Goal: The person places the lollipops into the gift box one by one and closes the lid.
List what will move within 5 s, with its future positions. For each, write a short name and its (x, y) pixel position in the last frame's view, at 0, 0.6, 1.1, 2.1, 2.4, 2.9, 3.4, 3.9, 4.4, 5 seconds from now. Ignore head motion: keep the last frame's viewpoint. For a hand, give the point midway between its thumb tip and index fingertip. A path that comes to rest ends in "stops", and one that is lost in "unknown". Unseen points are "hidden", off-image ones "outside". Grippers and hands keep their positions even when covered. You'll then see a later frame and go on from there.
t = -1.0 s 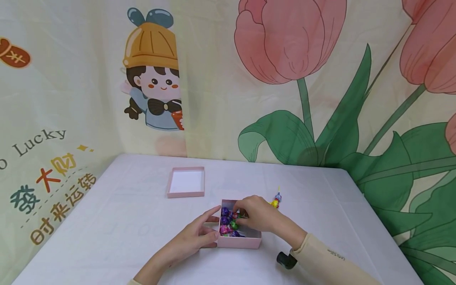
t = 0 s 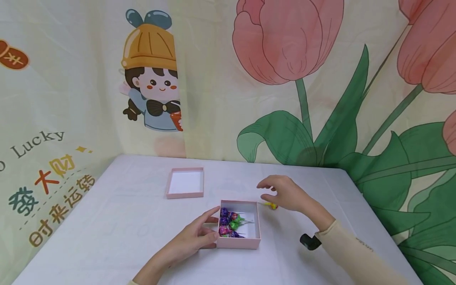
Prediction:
blue-wrapped lollipop: (277, 197) (277, 197) (277, 197) (278, 199) (277, 198) (279, 198) (273, 195) (270, 200) (259, 211) (245, 215)
right hand: (247, 193) (258, 192) (260, 195) (264, 198) (264, 198) (265, 198) (258, 197) (256, 202) (245, 211) (233, 214)

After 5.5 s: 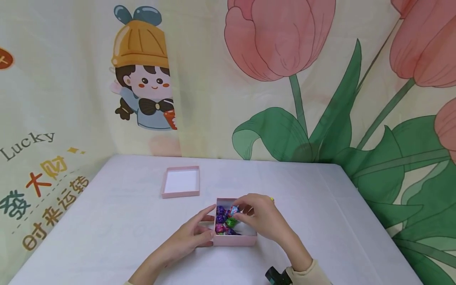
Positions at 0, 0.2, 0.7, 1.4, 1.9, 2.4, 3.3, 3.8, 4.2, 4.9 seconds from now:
blue-wrapped lollipop: (234, 210) (232, 213) (232, 215) (231, 220) stops
right hand: (222, 210) (220, 212) (220, 214) (218, 219) (219, 220) (219, 222) (228, 213) (248, 199) (250, 202) (249, 204)

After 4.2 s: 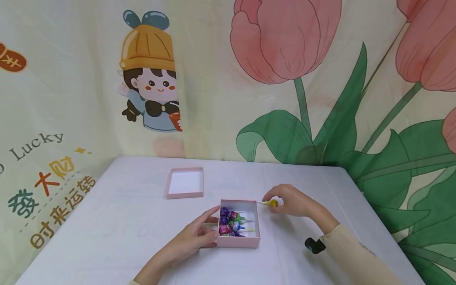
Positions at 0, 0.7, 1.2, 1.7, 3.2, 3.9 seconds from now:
yellow-wrapped lollipop: (273, 203) (273, 203) (276, 203) (276, 204) (253, 202) (237, 212)
right hand: (254, 204) (253, 206) (260, 205) (262, 204) (240, 203) (224, 212)

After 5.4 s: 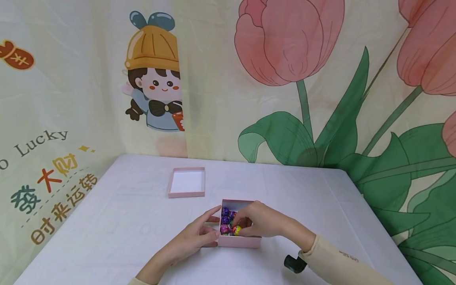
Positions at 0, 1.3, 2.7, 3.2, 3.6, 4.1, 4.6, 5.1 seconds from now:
pink box lid: (187, 182) (187, 182) (187, 182) (188, 183) (187, 183) (190, 181) (202, 174) (221, 169)
left hand: (210, 217) (208, 215) (167, 172) (163, 178) (163, 180) (166, 180) (178, 173) (196, 170)
right hand: (224, 230) (227, 221) (201, 175) (195, 181) (193, 182) (195, 182) (207, 174) (226, 170)

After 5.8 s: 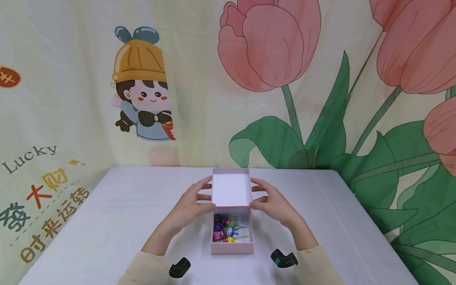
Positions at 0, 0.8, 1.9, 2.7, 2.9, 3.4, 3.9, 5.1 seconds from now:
right hand: (237, 189) (241, 195) (241, 186) (242, 182) stops

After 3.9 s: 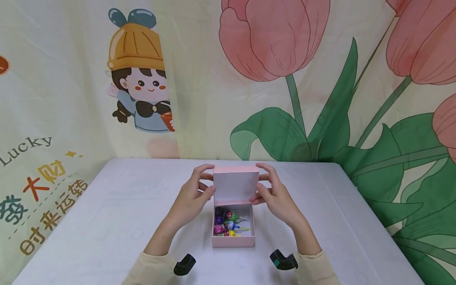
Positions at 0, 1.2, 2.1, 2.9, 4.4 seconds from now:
right hand: (244, 173) (243, 175) (243, 179) (242, 179) (242, 183)

